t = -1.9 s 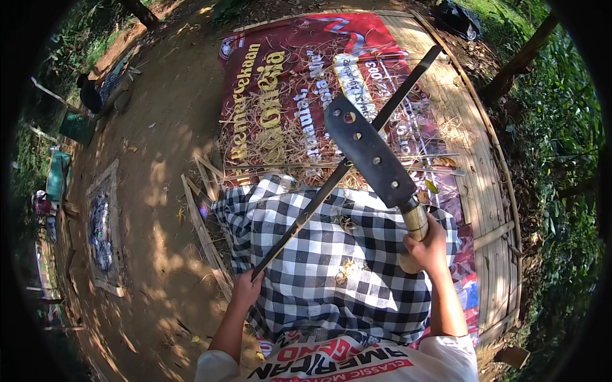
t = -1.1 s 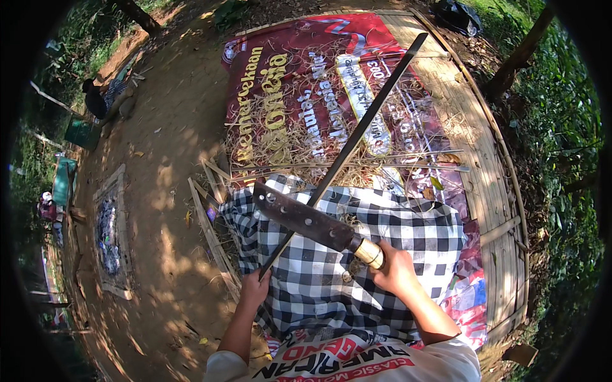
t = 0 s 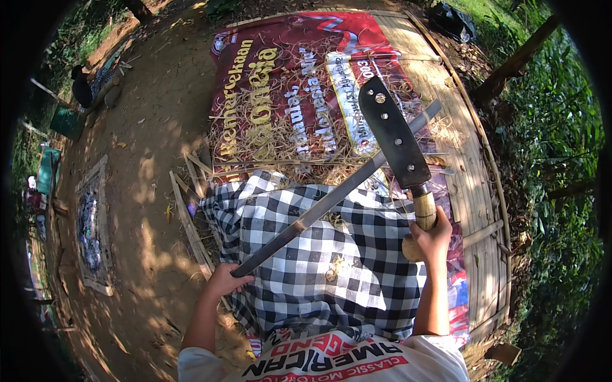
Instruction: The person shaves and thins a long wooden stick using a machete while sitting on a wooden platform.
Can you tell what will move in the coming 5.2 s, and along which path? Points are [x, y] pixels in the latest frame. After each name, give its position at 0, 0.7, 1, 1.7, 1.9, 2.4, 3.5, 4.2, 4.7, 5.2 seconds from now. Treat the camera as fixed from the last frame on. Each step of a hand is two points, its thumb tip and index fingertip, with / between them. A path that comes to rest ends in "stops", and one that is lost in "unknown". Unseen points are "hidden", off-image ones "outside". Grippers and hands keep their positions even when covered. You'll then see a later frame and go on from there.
machete with wooden handle: [404, 158] [360, 194] [390, 165] [384, 179] [401, 158] [373, 164] [331, 215] [321, 237] [319, 237] [308, 260]
long flat bamboo stick: [333, 198] [327, 198] [330, 193] [327, 198] [331, 184] [318, 183] [323, 176] [317, 187] [314, 180] [299, 181]
left hand: [253, 279]/[246, 281] [252, 276]/[244, 275] [253, 276]/[247, 274] [252, 276]/[245, 275] [253, 276]/[247, 274] [252, 278]/[247, 275] [253, 278]/[248, 276] [254, 276]/[248, 272] [254, 276]/[250, 273] [262, 270]/[258, 266]
right hand: [416, 223]/[425, 213] [391, 246]/[399, 228] [410, 225]/[419, 214] [397, 240]/[409, 227] [416, 221]/[426, 208] [395, 226]/[406, 214] [371, 267]/[377, 248] [365, 284]/[370, 262] [358, 287]/[364, 269] [353, 300]/[358, 283]

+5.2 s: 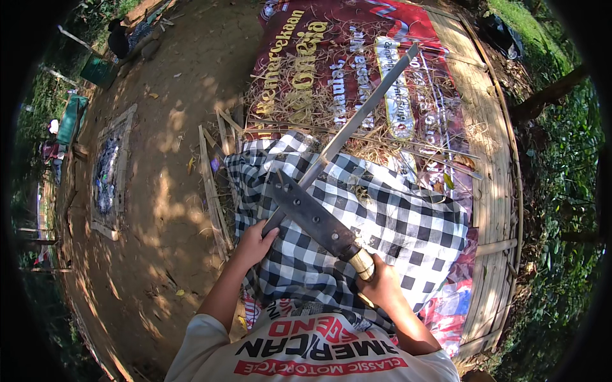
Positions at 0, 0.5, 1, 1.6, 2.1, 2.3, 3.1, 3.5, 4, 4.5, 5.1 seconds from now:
machete with wooden handle: [326, 229] [338, 220] [376, 185] [348, 191] [344, 187] [361, 190] [352, 195] [362, 174] [408, 148] [409, 143] [405, 141]
long flat bamboo stick: [333, 148] [336, 148] [330, 162] [346, 153] [346, 154] [355, 164] [353, 162] [361, 150] [357, 166] stops
left hand: [277, 230]/[274, 225] [282, 228]/[278, 224] [271, 231]/[263, 239] stops
right hand: [361, 279]/[370, 264] [367, 278]/[375, 262] [390, 251]/[401, 234] [384, 253]/[390, 224] [390, 239]/[395, 220] [417, 232]/[418, 216] [407, 230]/[411, 217] [410, 224]/[414, 213] [439, 203]/[441, 195] [448, 193]/[450, 184] [449, 187]/[454, 181]

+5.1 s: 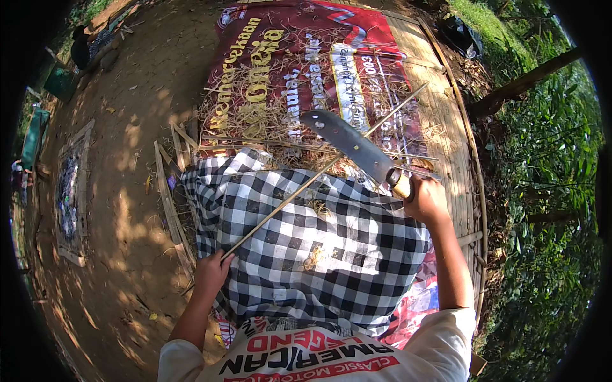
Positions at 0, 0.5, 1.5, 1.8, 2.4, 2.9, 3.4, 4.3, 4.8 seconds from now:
machete with wooden handle: [361, 152] [344, 168] [395, 143] [401, 141] [393, 151] [470, 175] [336, 166] [293, 211] [377, 143]
long flat bamboo stick: [317, 177] [313, 180] [325, 176] [326, 173] [332, 173] [315, 154] [317, 166] [315, 178] [321, 177]
right hand: [409, 194]/[413, 188] [400, 200]/[402, 191] [423, 191]/[428, 192] [436, 186]/[437, 185] [433, 195]/[437, 184] [452, 214]/[453, 214] [365, 232]/[367, 221] [346, 232]/[348, 219] [400, 197]/[404, 188]

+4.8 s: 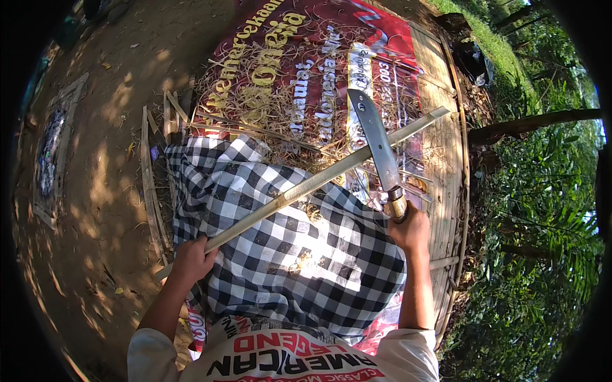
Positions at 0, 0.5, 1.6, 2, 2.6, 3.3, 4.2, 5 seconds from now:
machete with wooden handle: [383, 158] [349, 164] [353, 162] [387, 155] [402, 153] [397, 155] [467, 171] [363, 169]
long flat bamboo stick: [318, 180] [312, 178] [318, 171] [324, 176] [327, 173] [332, 176] [334, 177] [311, 183]
right hand: [396, 216]/[401, 207] [380, 210]/[386, 200] [382, 218]/[387, 206] [403, 207]/[418, 203] [417, 206]/[429, 204] [417, 208]/[423, 206] [460, 211]/[462, 212] [361, 238]/[364, 229]

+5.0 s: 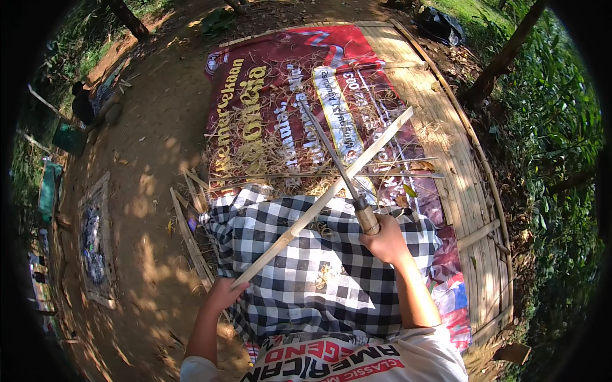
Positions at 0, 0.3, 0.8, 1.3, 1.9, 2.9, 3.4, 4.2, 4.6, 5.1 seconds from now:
machete with wooden handle: [344, 175] [302, 210] [285, 236] [318, 213] [289, 227] [312, 210] [346, 163] [330, 188] [291, 227] [379, 141]
long flat bamboo stick: [318, 205] [329, 206] [318, 205] [323, 193] [309, 199] [323, 192] [321, 198] [310, 203] [308, 197] [317, 200]
left hand: [247, 286]/[240, 289] [247, 287]/[241, 288] [246, 291]/[239, 302] [247, 292]/[236, 300] [245, 290]/[236, 303] [246, 289]/[237, 300] [245, 289]/[233, 299] [245, 288]/[236, 297] stops
right hand: [364, 235]/[368, 227] [348, 256]/[351, 244] [341, 261]/[341, 244] [373, 233]/[376, 218] [349, 243]/[349, 233] [372, 233]/[373, 221] [397, 203]/[400, 197] [385, 223]/[388, 213] [343, 249]/[344, 237] [402, 190]/[408, 182]

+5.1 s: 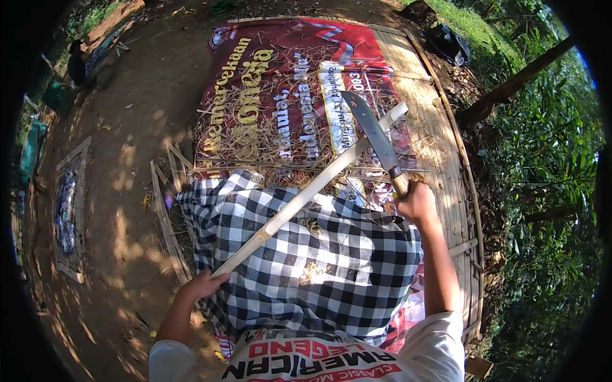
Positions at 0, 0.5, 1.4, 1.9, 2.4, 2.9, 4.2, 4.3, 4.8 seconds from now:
machete with wooden handle: [382, 146] [285, 210] [278, 218] [295, 194] [320, 174] [330, 183] [373, 156] [362, 160] [412, 147]
long flat bamboo stick: [306, 194] [302, 193] [303, 191] [317, 181] [305, 195] [303, 198] [314, 190] [309, 191] [308, 201]
right hand: [396, 197]/[402, 191] [339, 231]/[341, 219] [341, 238]/[343, 227] [349, 228]/[352, 219] [367, 214]/[370, 207] [385, 210]/[385, 198] [402, 199]/[411, 194] [393, 209]/[399, 201] [424, 187]/[428, 187]

